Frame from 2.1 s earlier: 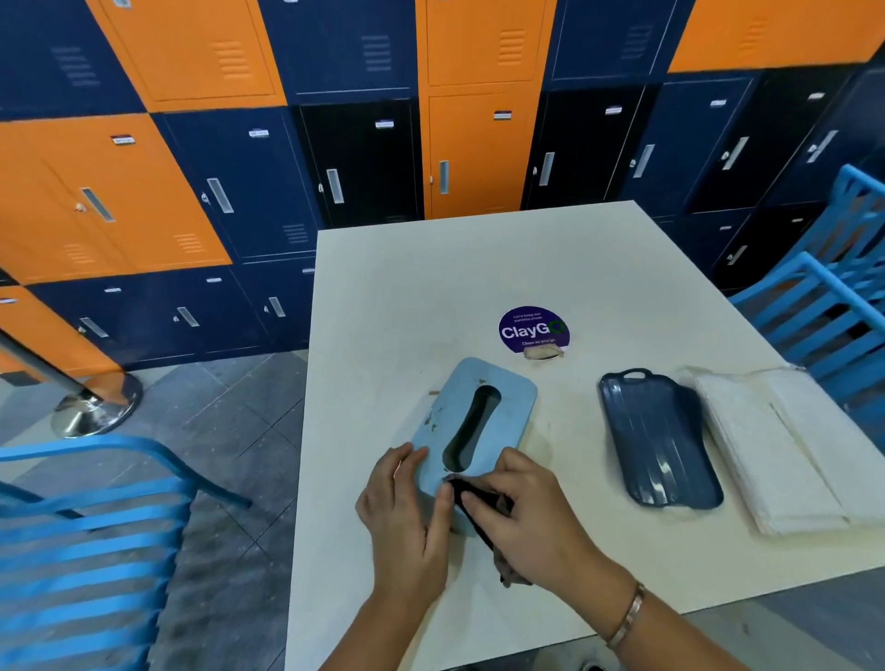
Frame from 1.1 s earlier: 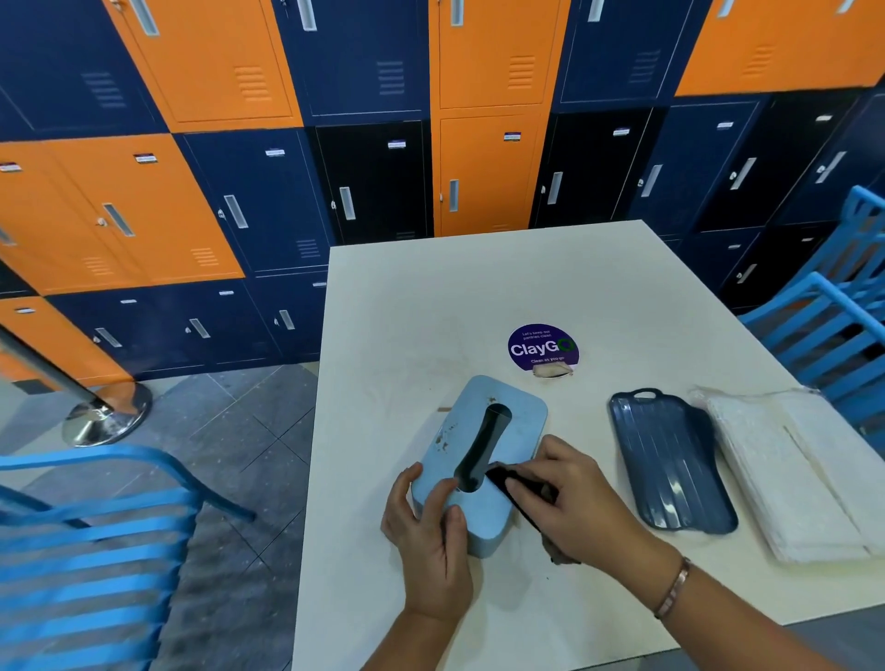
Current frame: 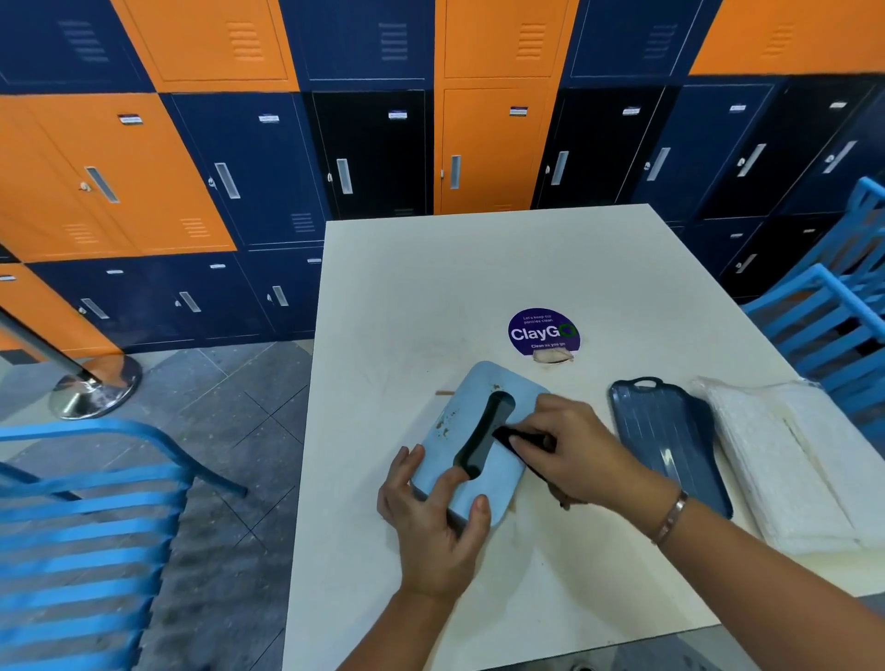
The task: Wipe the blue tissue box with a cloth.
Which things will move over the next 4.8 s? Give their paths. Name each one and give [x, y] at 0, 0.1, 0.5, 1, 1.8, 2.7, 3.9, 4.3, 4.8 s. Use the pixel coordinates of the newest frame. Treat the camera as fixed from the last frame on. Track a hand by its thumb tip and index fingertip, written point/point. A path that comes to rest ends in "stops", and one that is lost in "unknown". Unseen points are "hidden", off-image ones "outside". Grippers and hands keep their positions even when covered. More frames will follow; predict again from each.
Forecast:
dark cloth: [531, 445] [552, 410] [543, 406] [547, 408] [495, 492] [540, 494] [512, 442] [555, 412] [523, 377]
left hand: [476, 491]/[469, 473] [475, 491]/[469, 473] [476, 493]/[470, 476] [476, 493]/[468, 473] [488, 507]/[461, 458] [504, 506]/[474, 473] stops
right hand: [521, 423]/[527, 433] [533, 409]/[547, 427] [527, 397]/[551, 415] [525, 415]/[542, 431] [473, 474]/[473, 483] [515, 498]/[497, 484] [502, 424]/[512, 429] [539, 404]/[552, 421] [518, 368]/[525, 376]

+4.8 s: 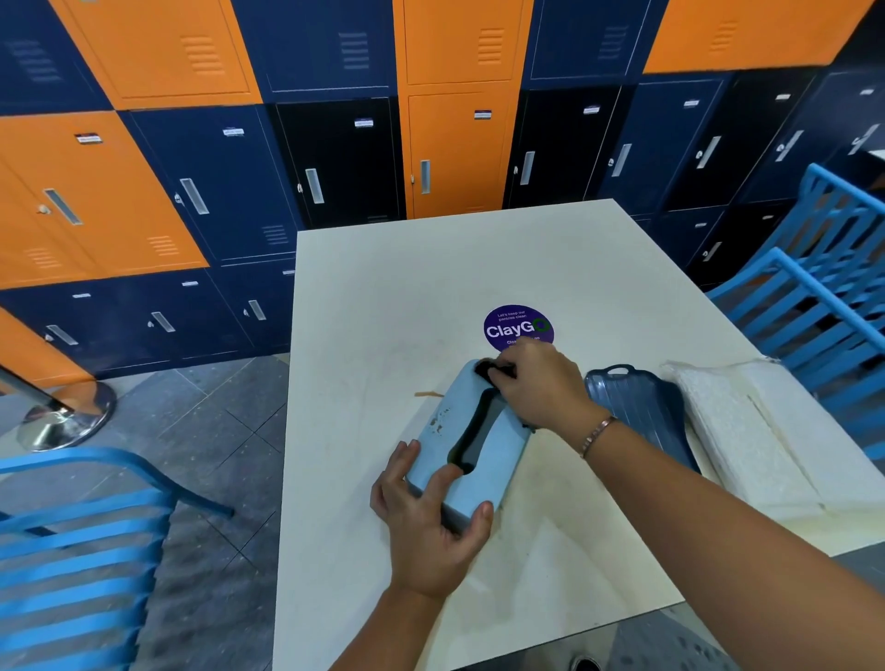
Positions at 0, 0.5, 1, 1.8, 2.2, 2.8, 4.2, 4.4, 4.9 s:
dark cloth: [498, 372] [486, 375] [499, 375] [460, 405] [495, 355] [464, 396] [498, 479] [498, 486] [468, 492]
left hand: [484, 499]/[461, 473] [484, 499]/[462, 472] [485, 499]/[465, 471] [486, 499]/[466, 465] [486, 500]/[464, 471] [487, 500]/[466, 466] [493, 507]/[431, 443] [490, 510]/[434, 445] [491, 510]/[439, 443]
right hand: [491, 363]/[500, 371] [481, 366]/[490, 379] [489, 367]/[495, 382] [440, 409]/[444, 414] [497, 346]/[503, 366] [456, 391]/[464, 403] [483, 477]/[485, 477] [479, 494]/[475, 489] [461, 490]/[454, 494]

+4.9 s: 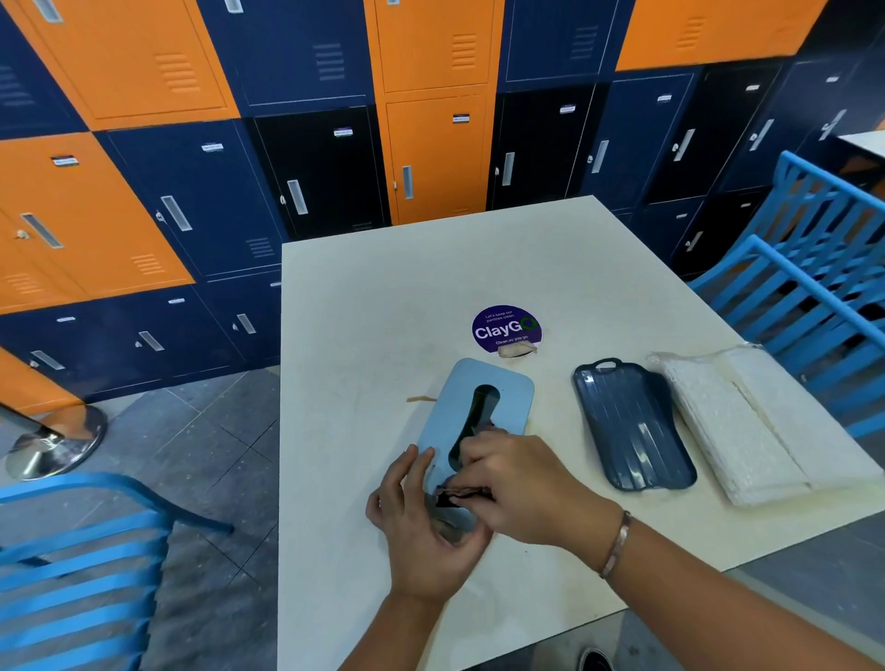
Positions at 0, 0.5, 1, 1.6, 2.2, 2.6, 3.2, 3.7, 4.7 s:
light blue tissue box: [476, 437] [473, 436] [473, 436] [488, 438] [495, 439] [501, 439] [502, 440] [498, 440] [505, 433]
dark cloth: [463, 494] [444, 444] [452, 472] [527, 446] [530, 451] [491, 364] [493, 399] [507, 357] [510, 490]
left hand: [487, 511]/[432, 447] [492, 505]/[426, 439] [488, 503]/[417, 444] [479, 499]/[440, 449] [478, 414]/[474, 387] [477, 419]/[482, 401] [491, 415]/[478, 381] [476, 421]/[470, 371] [488, 389]/[480, 381]
right hand: [456, 492]/[450, 497] [432, 442]/[437, 455] [444, 473]/[442, 475] [513, 423]/[509, 420] [519, 445]/[519, 448] [493, 359]/[489, 362] [487, 398]/[479, 404] [507, 353]/[506, 362] [503, 507]/[504, 513]

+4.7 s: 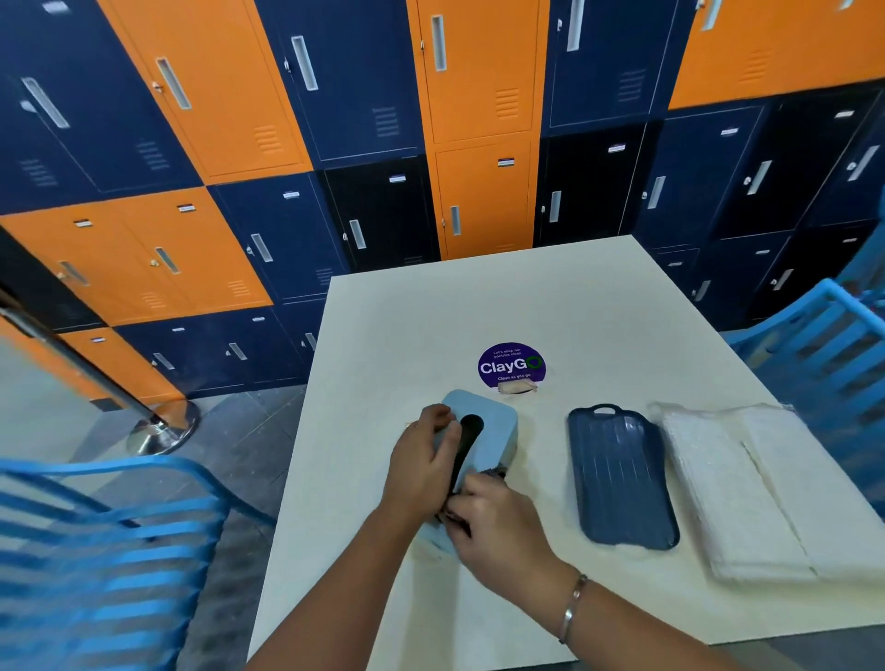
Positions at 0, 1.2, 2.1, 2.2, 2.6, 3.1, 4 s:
light blue tissue box: [467, 463] [475, 463] [475, 470] [467, 470] [457, 461] [458, 350] [345, 10]
dark cloth: [459, 517] [483, 488] [585, 480] [589, 469] [598, 450] [553, 295] outside
left hand: [454, 421]/[453, 413] [462, 437]/[462, 423] [469, 447]/[471, 449] [481, 423]/[476, 436] [482, 399]/[485, 433] [424, 259]/[451, 305] outside
right hand: [449, 532]/[449, 537] [478, 468]/[474, 477] [555, 448]/[564, 466] [565, 436]/[568, 451] [571, 426]/[570, 435] [536, 249]/[526, 264] outside

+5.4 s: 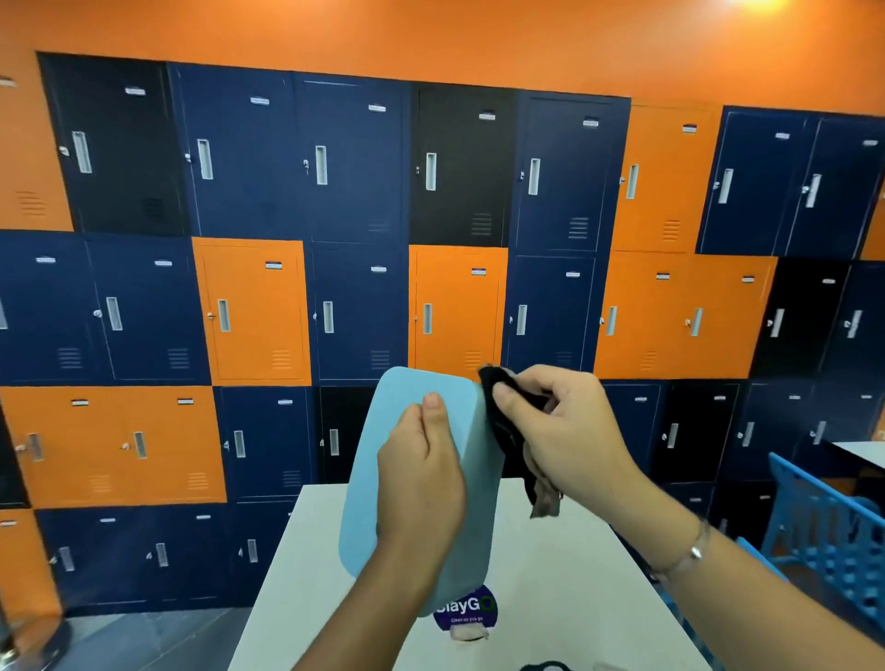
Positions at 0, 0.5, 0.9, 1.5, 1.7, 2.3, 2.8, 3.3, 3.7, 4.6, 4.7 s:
light blue tissue box: [425, 487] [397, 442] [384, 442] [357, 429] [366, 429] [360, 428] [366, 432] [333, 446] [341, 449] [358, 430] [338, 428]
dark cloth: [516, 432] [507, 404] [478, 397] [416, 378] [426, 366] [399, 352] [379, 345] [403, 353] [398, 344] [393, 343] [378, 370]
left hand: [432, 390]/[439, 449] [427, 380]/[440, 430] [395, 382]/[414, 430] [358, 363]/[390, 400] [349, 355]/[381, 396] [323, 347]/[358, 391] [319, 343]/[358, 381] [334, 341]/[356, 373] [346, 337]/[364, 376] [337, 335]/[362, 360] [332, 329]/[357, 359]
right hand: [507, 380]/[509, 406] [494, 360]/[502, 391] [470, 353]/[481, 386] [405, 334]/[405, 354] [421, 320]/[414, 334] [391, 332]/[380, 332] [381, 330]/[363, 323] [387, 343]/[372, 309] [396, 339]/[370, 338] [394, 342]/[378, 337] [383, 361]/[366, 357]

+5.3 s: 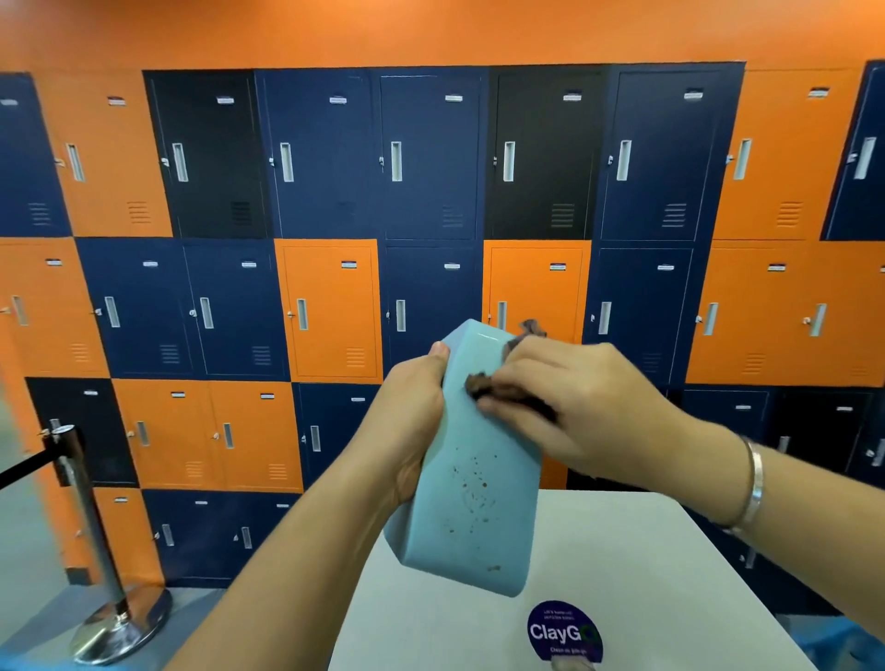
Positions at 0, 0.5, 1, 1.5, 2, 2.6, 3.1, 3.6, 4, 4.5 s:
light blue tissue box: [470, 457] [462, 457] [433, 438] [443, 423] [445, 434] [459, 447] [457, 447] [449, 401] [475, 384] [489, 400]
dark cloth: [506, 392] [484, 382] [497, 418] [532, 362] [511, 377] [527, 338] [515, 350] [491, 380] [526, 374] [527, 376]
left hand: [453, 343]/[481, 380] [441, 342]/[478, 381] [411, 333]/[439, 369] [419, 318]/[445, 346] [429, 316]/[455, 355] [451, 323]/[476, 358] [445, 322]/[471, 357] [423, 305]/[447, 327] [414, 301]/[452, 322] [429, 314]/[474, 332]
right hand: [490, 386]/[494, 374] [480, 353]/[475, 348] [478, 431]/[473, 425] [502, 392]/[497, 383] [504, 377]/[499, 373] [491, 348]/[482, 344] [472, 354]/[466, 347] [474, 374]/[467, 366] [486, 363]/[482, 361] [488, 368]/[483, 364]

